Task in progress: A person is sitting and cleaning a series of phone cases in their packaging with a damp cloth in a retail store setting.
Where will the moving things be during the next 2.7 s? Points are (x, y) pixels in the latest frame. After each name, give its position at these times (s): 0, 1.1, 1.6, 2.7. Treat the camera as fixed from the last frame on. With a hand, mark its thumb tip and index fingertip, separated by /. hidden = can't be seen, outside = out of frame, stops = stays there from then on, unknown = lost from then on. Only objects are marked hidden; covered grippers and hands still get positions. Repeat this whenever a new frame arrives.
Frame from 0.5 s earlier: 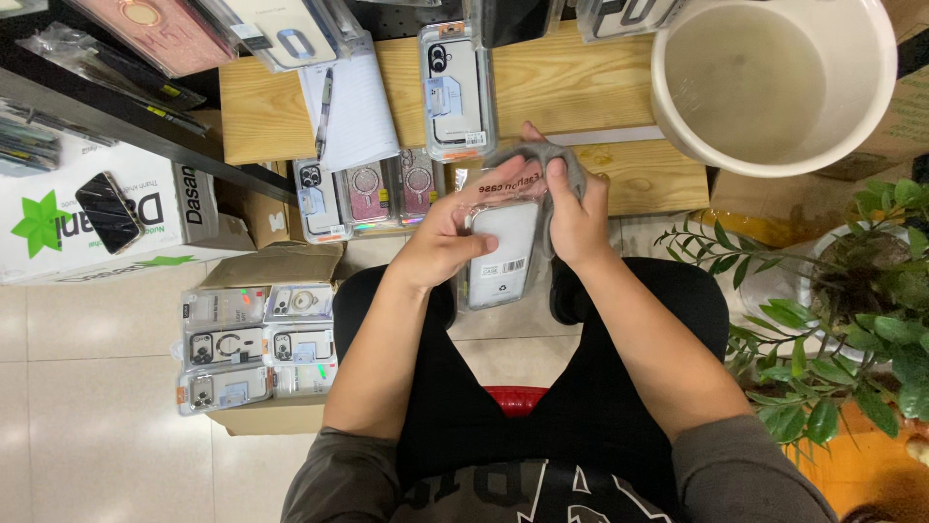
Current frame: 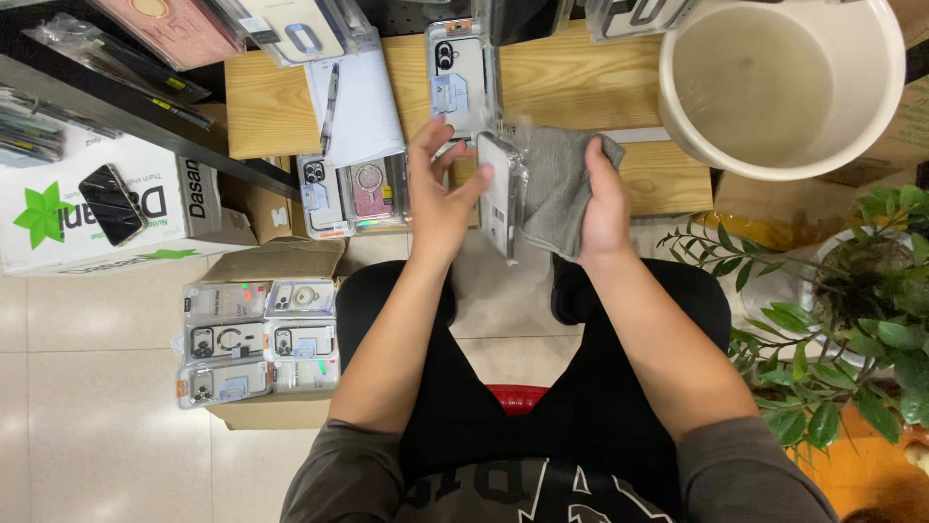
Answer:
clear glitter phone case in plastic wrapper: (501, 195) (491, 160) (405, 133) (444, 127)
gray cleaning cloth: (560, 189) (497, 191) (471, 240) (535, 198)
left hand: (487, 180)/(447, 131) (433, 177)/(484, 155) (363, 141)/(382, 110) (456, 165)/(466, 171)
right hand: (590, 135)/(563, 141) (459, 260)/(448, 199) (466, 275)/(444, 242) (564, 176)/(558, 146)

